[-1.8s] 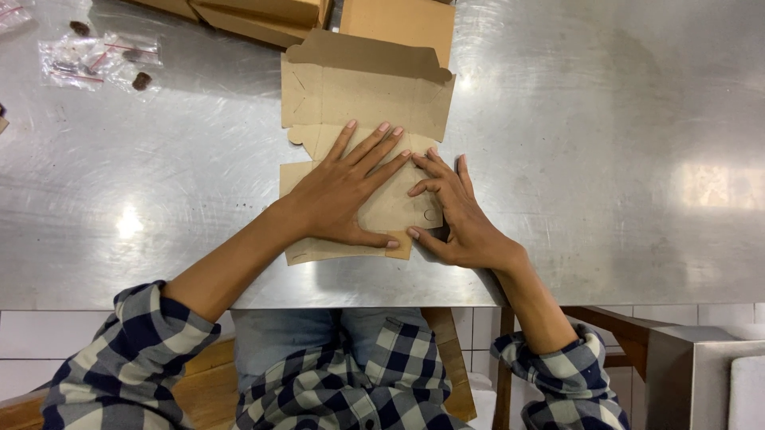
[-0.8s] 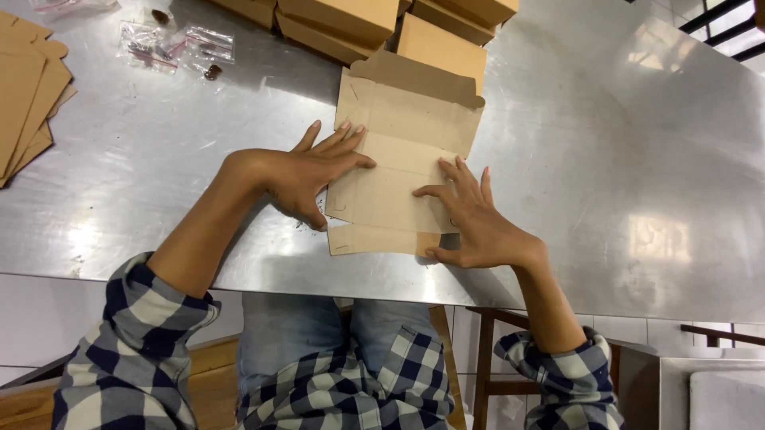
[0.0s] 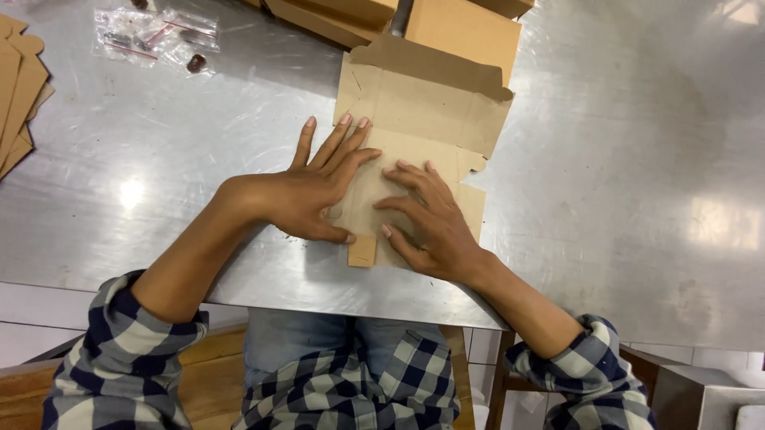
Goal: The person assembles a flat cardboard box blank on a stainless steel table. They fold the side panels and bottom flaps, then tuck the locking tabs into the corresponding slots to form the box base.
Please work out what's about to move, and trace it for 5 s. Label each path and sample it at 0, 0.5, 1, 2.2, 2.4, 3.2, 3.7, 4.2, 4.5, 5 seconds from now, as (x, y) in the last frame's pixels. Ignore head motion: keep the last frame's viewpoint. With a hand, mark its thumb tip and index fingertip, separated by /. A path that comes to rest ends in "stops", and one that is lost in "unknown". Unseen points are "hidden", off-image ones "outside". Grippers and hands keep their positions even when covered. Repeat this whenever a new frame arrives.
left hand: (356, 248)/(376, 156) (353, 255)/(380, 154) (357, 268)/(383, 150) (354, 242)/(388, 152) (355, 245)/(387, 151) (362, 268)/(388, 152) (364, 249)/(393, 152) (356, 243)/(392, 153) (356, 252)/(389, 153) (358, 268)/(388, 153)
right hand: (382, 230)/(376, 208) (372, 249)/(374, 235) (368, 257)/(376, 231) stops

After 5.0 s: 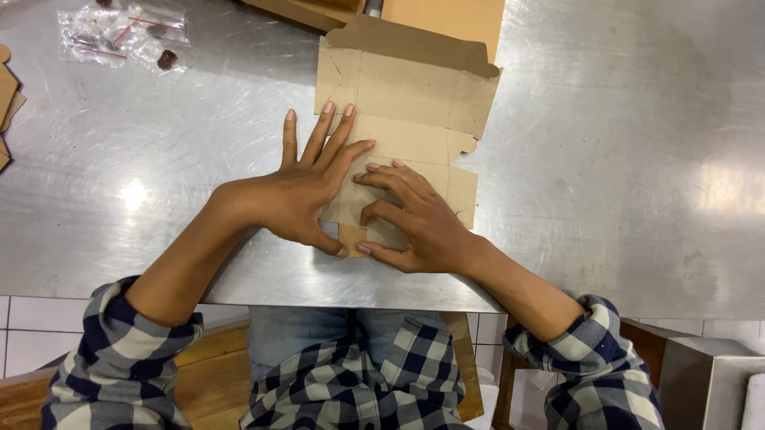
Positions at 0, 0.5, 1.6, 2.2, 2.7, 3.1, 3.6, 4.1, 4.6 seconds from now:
left hand: (349, 261)/(372, 141) (342, 231)/(375, 144) (414, 289)/(436, 253) (403, 254)/(416, 245) (340, 265)/(335, 247) (344, 221)/(329, 219) (389, 241)/(378, 212) (424, 275)/(417, 221) (419, 218)/(423, 211)
right hand: (359, 249)/(364, 221) (372, 235)/(375, 223) (437, 250)/(469, 202) (445, 242)/(449, 215) (449, 256)/(453, 246) (446, 233)/(458, 232) (434, 251)/(440, 227) (446, 232)/(441, 221) (447, 216)/(441, 207)

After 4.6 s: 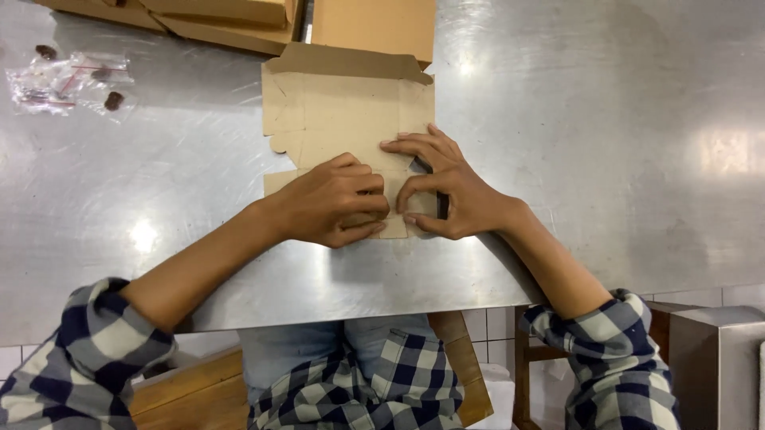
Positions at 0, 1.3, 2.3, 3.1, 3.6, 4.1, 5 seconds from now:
right hand: (403, 219)/(395, 211) (393, 208)/(394, 192) (393, 239)/(385, 190) (390, 212)/(391, 186) (390, 214)/(389, 187) (393, 235)/(399, 200) (390, 209)/(413, 203)

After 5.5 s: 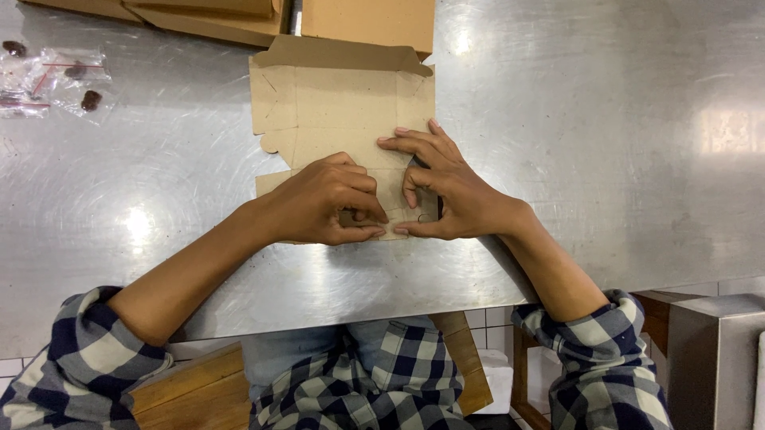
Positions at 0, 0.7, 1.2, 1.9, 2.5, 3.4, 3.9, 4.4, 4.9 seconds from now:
flat brown cardboard box blank: (347, 142) (346, 142) (347, 142) (346, 143) (347, 143) (331, 156) (322, 154) (334, 143) (335, 144)
left hand: (378, 233)/(381, 226) (379, 232)/(380, 227) (378, 233)/(381, 226) (378, 233)/(383, 226) (378, 233)/(381, 226) (258, 95)/(326, 129) (289, 168)/(293, 168) (292, 207)/(295, 180) (293, 240)/(298, 181)
right hand: (395, 232)/(413, 208) (394, 220)/(414, 204) (396, 213)/(413, 203) (401, 239)/(408, 206) (395, 218)/(411, 203) (333, 229)/(300, 229) (309, 232)/(296, 243) (318, 241)/(312, 233) (315, 233)/(312, 230)

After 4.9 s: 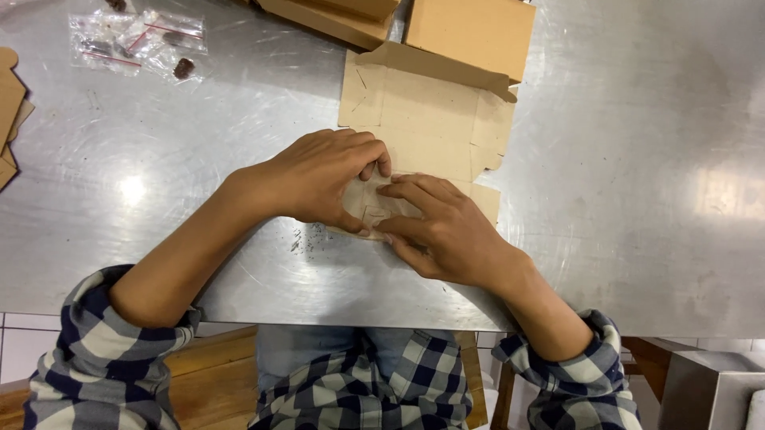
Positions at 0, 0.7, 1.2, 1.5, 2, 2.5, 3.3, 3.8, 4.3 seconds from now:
left hand: (359, 238)/(375, 181) (363, 212)/(375, 179) (365, 220)/(375, 178) (361, 230)/(375, 180) (364, 220)/(374, 180) (366, 212)/(375, 181) (359, 237)/(376, 183) (361, 227)/(375, 180) (364, 206)/(377, 180)

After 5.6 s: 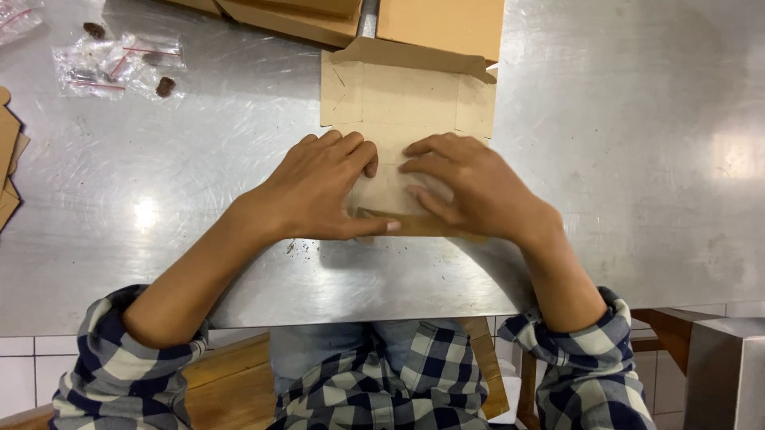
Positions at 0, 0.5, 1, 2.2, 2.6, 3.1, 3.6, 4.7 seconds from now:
flat brown cardboard box blank: (406, 143) (409, 144) (420, 156) (415, 168) (406, 162) (408, 158) (413, 156) (414, 156)
left hand: (390, 230)/(367, 181) (344, 233)/(363, 215) (388, 253)/(367, 251) (452, 208)/(446, 198) (438, 204)/(445, 164) (439, 221)/(447, 188) (448, 230)/(451, 189) (449, 230)/(452, 188)
right hand: (414, 194)/(405, 173) (469, 238)/(460, 216) (491, 253)/(472, 257) (491, 171)/(482, 176) (460, 195)/(451, 176) (452, 199)/(452, 161) (459, 229)/(448, 158) (459, 201)/(450, 151)

